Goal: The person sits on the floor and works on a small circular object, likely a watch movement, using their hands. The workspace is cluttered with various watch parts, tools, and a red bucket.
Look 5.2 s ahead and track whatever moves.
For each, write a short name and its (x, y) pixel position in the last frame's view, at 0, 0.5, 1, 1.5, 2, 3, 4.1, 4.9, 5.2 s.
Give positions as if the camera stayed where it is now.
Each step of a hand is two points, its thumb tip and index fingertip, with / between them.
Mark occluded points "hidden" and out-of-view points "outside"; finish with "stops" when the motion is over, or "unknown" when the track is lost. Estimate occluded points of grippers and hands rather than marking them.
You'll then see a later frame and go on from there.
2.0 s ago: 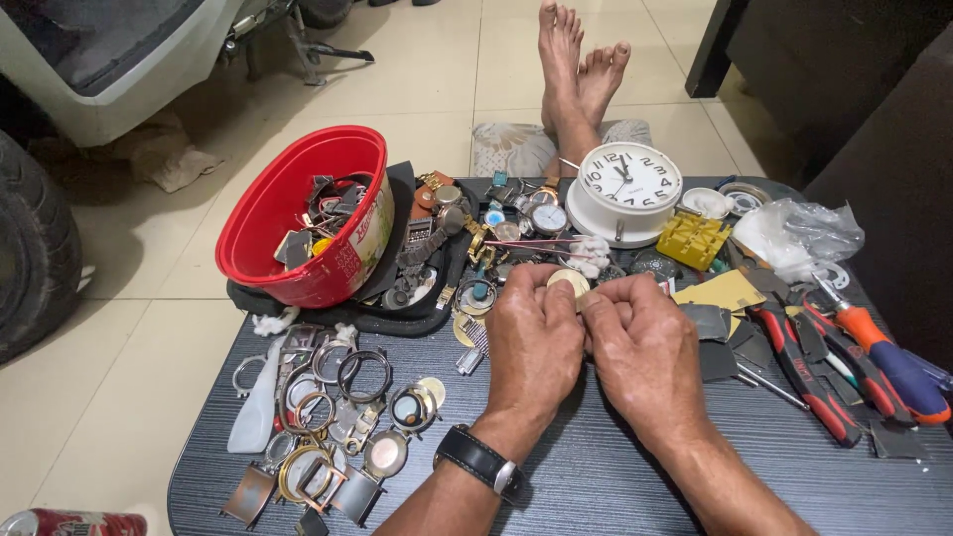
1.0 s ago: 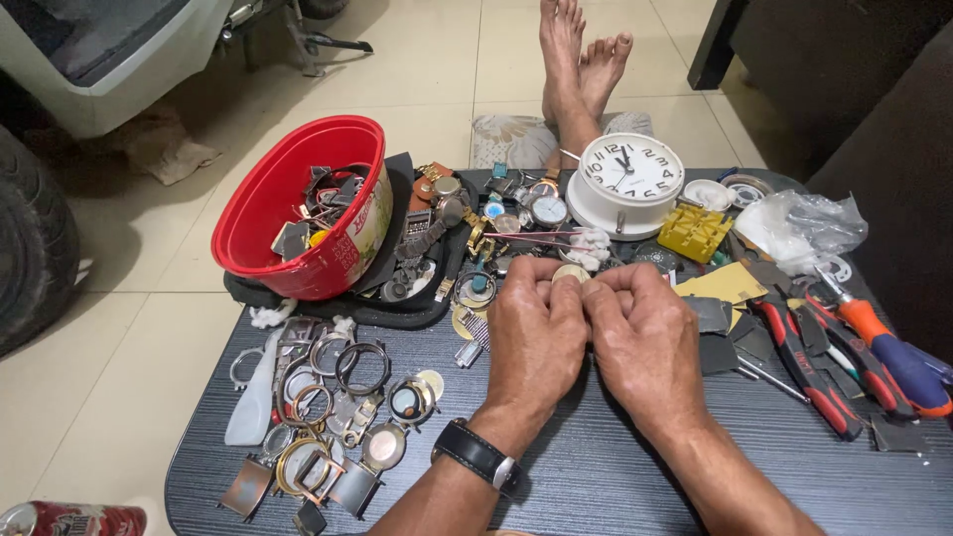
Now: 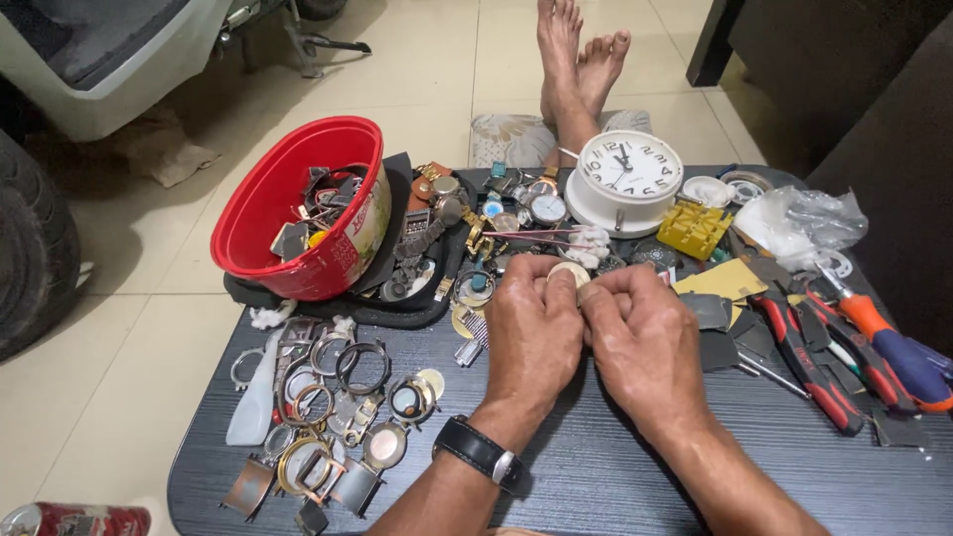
right hand: (596, 295)/(589, 294) (599, 297)/(592, 297) (597, 296)/(591, 297) (599, 295)/(596, 296) (591, 284)/(599, 271) (598, 300)/(595, 301) (596, 291)/(590, 293) (592, 295)/(586, 296) (588, 300)/(584, 301)

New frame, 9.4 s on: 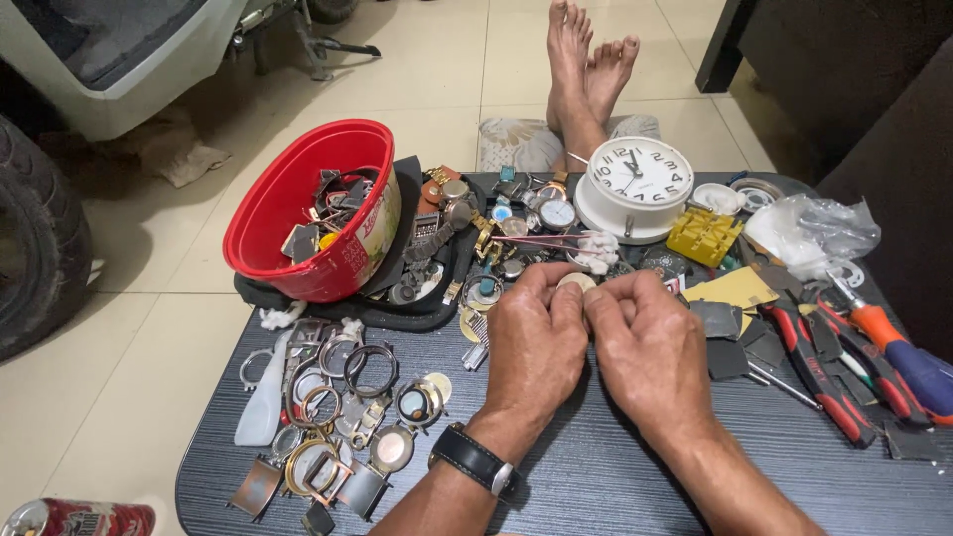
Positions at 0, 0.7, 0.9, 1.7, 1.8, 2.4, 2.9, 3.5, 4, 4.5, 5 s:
left hand: (567, 292)/(582, 274) (561, 290)/(574, 273) (560, 291)/(575, 273) (557, 281)/(560, 274) (557, 283)/(561, 270) (559, 284)/(571, 273) (559, 288)/(571, 277) (559, 291)/(576, 280) (562, 288)/(579, 277) (571, 284)/(582, 269) (568, 276)/(568, 278)

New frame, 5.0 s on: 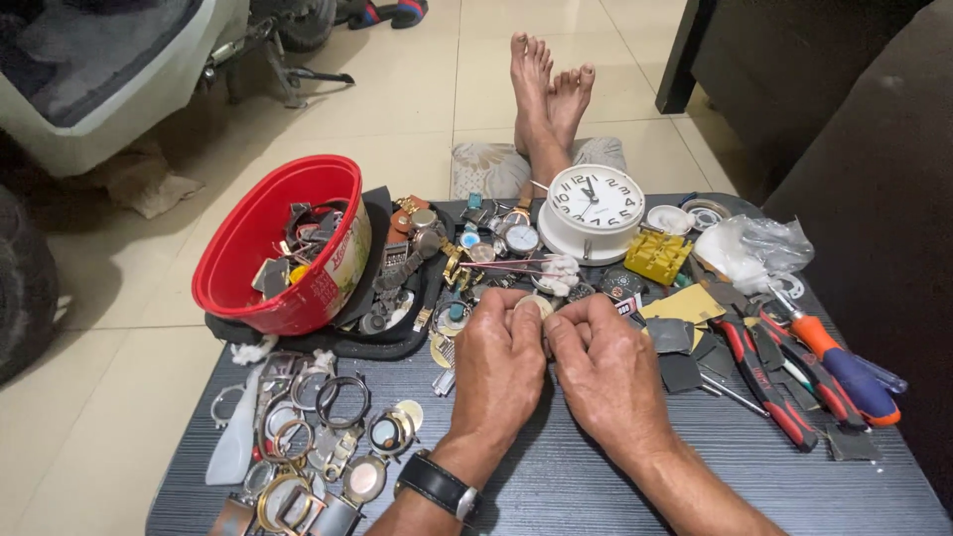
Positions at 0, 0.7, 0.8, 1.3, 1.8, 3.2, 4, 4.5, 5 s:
right hand: (555, 325)/(559, 338) (559, 321)/(564, 333) (557, 327)/(560, 339) (563, 321)/(565, 328) (560, 327)/(561, 340) (561, 324)/(560, 327) (566, 321)/(562, 323) (565, 333)/(561, 334) (571, 318)/(567, 320)

